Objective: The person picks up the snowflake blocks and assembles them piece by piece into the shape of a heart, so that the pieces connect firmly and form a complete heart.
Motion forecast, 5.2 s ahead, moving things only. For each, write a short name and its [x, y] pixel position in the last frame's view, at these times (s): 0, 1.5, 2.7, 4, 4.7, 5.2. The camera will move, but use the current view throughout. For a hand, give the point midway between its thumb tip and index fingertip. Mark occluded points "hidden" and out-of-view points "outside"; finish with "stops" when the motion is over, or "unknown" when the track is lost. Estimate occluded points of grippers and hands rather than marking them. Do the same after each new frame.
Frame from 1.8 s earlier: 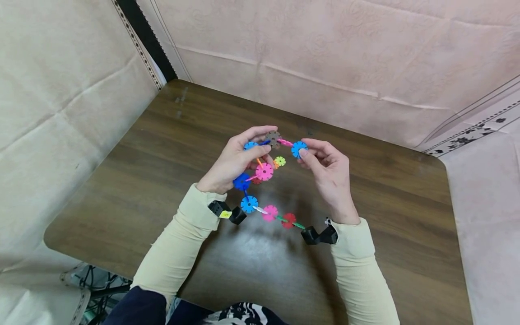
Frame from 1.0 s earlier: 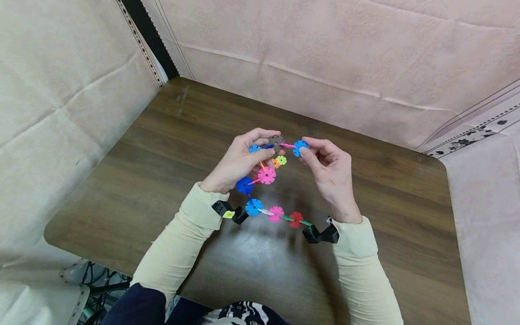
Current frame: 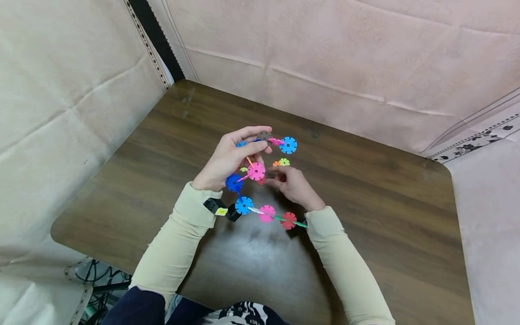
multicolored snowflake block assembly: [256, 172] [258, 174] [264, 178] [269, 156] [257, 156] [234, 156]
light blue snowflake block: [288, 145] [290, 147] [295, 153] [309, 147] [291, 150] [267, 143]
red snowflake block: [261, 180] [306, 153] [308, 156] [318, 156] [297, 159] [274, 153]
left hand: [267, 138] [271, 141] [280, 145] [265, 138] [284, 147] [267, 138]
right hand: [265, 177] [307, 154] [307, 158] [314, 157] [293, 162] [290, 152]

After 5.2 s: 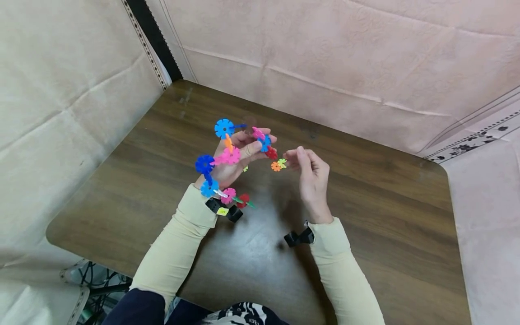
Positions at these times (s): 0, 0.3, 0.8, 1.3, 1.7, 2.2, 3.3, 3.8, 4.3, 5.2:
multicolored snowflake block assembly: [232, 156] [227, 153] [224, 150] [225, 154] [228, 154] [233, 157] [239, 168] [230, 167] [223, 163] [219, 162]
light blue snowflake block: [265, 143] [261, 141] [259, 143] [259, 140] [260, 140] [266, 143] [268, 143] [258, 144] [252, 141] [247, 138]
red snowflake block: [271, 153] [269, 151] [266, 153] [266, 150] [269, 150] [272, 151] [278, 151] [269, 150] [264, 148] [259, 143]
orange snowflake block: [276, 166] [276, 166] [275, 167] [274, 166] [274, 162] [278, 162] [282, 159] [277, 160] [271, 158] [266, 152]
left hand: [265, 138] [260, 134] [259, 137] [256, 133] [258, 133] [263, 137] [277, 146] [277, 152] [271, 149] [268, 145]
right hand: [288, 152] [278, 161] [274, 167] [276, 166] [278, 159] [280, 158] [286, 156] [288, 156] [286, 165] [285, 166]

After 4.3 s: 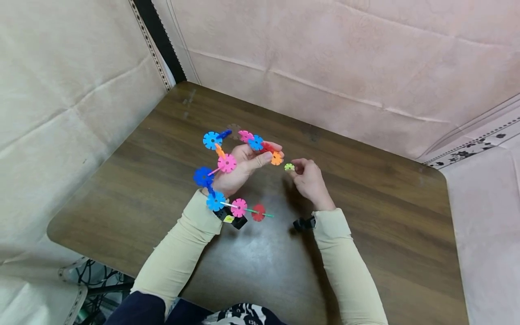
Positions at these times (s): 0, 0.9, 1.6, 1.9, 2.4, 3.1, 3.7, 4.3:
multicolored snowflake block assembly: [227, 163] [223, 162] [223, 164] [220, 164] [222, 165] [226, 165] [229, 168] [213, 166]
light blue snowflake block: [256, 143] [250, 140] [248, 140] [246, 139] [249, 140] [254, 141] [257, 143] [236, 136]
red snowflake block: [267, 149] [262, 144] [260, 144] [258, 143] [261, 143] [267, 146] [269, 147] [249, 139]
orange snowflake block: [276, 158] [272, 152] [270, 150] [269, 149] [272, 150] [276, 151] [278, 152] [258, 145]
lime green snowflake block: [289, 167] [288, 167] [288, 169] [293, 155] [288, 155] [289, 156] [289, 159] [270, 151]
left hand: [274, 151] [271, 146] [272, 147] [269, 144] [273, 145] [278, 146] [280, 149] [263, 142]
right hand: [288, 167] [286, 168] [288, 168] [292, 156] [288, 157] [288, 159] [288, 160] [273, 155]

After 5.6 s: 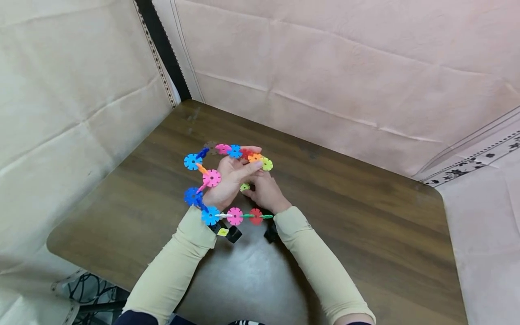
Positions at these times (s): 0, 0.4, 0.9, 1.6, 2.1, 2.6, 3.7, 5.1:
multicolored snowflake block assembly: [211, 179] [211, 178] [217, 178] [223, 179] [227, 181] [233, 174] [311, 114] [313, 108]
light blue snowflake block: [234, 152] [233, 151] [240, 152] [246, 155] [250, 159] [264, 157] [354, 131] [344, 141]
red snowflake block: [246, 154] [245, 153] [251, 155] [258, 159] [262, 162] [273, 163] [350, 145] [338, 153]
orange snowflake block: [255, 159] [254, 158] [261, 159] [266, 163] [271, 167] [280, 171] [344, 156] [329, 163]
lime green snowflake block: [266, 164] [265, 162] [271, 164] [276, 168] [280, 171] [287, 179] [335, 167] [320, 173]
lime green snowflake block: [245, 188] [264, 178] [283, 172] [285, 173] [289, 175] [292, 187] [326, 172] [311, 177]
left hand: [259, 156] [258, 156] [264, 158] [270, 161] [276, 165] [284, 169] [286, 173] [284, 159]
right hand: [239, 187] [263, 177] [285, 170] [286, 171] [289, 172] [291, 185] [327, 172] [311, 177]

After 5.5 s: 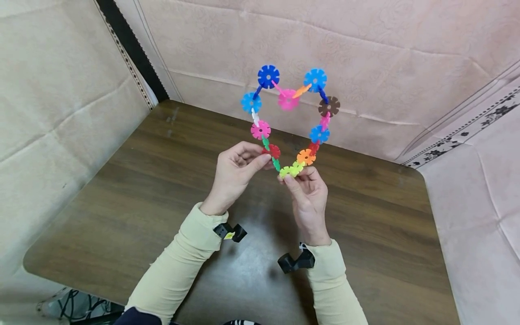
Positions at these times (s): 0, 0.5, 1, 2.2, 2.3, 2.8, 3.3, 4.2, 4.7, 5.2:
multicolored snowflake block assembly: [288, 99] [285, 102] [285, 103] [282, 106] [281, 103] [280, 103] [282, 106] [285, 108] [286, 112] [388, 110]
light blue snowflake block: [319, 135] [317, 138] [319, 138] [320, 135] [319, 131] [316, 131] [321, 134] [318, 137] [324, 137] [388, 155]
red snowflake block: [314, 147] [311, 149] [313, 150] [315, 148] [314, 144] [313, 144] [317, 147] [314, 148] [321, 149] [375, 163]
orange snowflake block: [306, 157] [303, 159] [305, 159] [307, 158] [307, 155] [305, 155] [310, 157] [307, 159] [316, 159] [362, 167]
lime green snowflake block: [297, 167] [293, 169] [295, 168] [298, 168] [298, 166] [296, 166] [300, 168] [298, 169] [307, 170] [347, 170]
lime green snowflake block: [286, 172] [283, 174] [285, 172] [288, 173] [289, 172] [288, 173] [291, 173] [289, 175] [298, 175] [332, 169]
left hand: [266, 155] [265, 155] [266, 155] [272, 161] [273, 161] [274, 161] [277, 165] [275, 166] [282, 169] [274, 173]
right hand: [288, 174] [285, 175] [288, 174] [289, 174] [290, 172] [288, 173] [291, 173] [292, 176] [301, 175] [332, 173]

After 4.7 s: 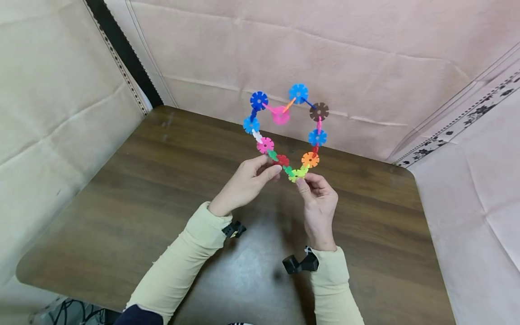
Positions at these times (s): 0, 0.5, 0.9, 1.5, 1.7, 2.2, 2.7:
multicolored snowflake block assembly: [280, 116] [377, 112] [359, 112] [330, 121] [331, 124] [324, 127] hidden
light blue snowflake block: [318, 138] [378, 155] [377, 152] [355, 154] [351, 158] [342, 157] hidden
red snowflake block: [315, 150] [366, 162] [366, 162] [347, 165] [344, 168] [336, 166] hidden
orange snowflake block: [310, 160] [354, 166] [354, 167] [338, 172] [334, 175] [327, 174] hidden
lime green snowflake block: [302, 171] [340, 170] [340, 174] [327, 179] [323, 182] [318, 181] hidden
lime green snowflake block: [294, 176] [326, 169] [328, 175] [316, 182] [313, 185] [308, 184] hidden
left hand: [279, 170] [271, 174] [279, 153] [294, 130] [296, 133] [289, 133] [287, 132]
right hand: [297, 176] [326, 173] [331, 177] [319, 184] [315, 187] [310, 185] unknown

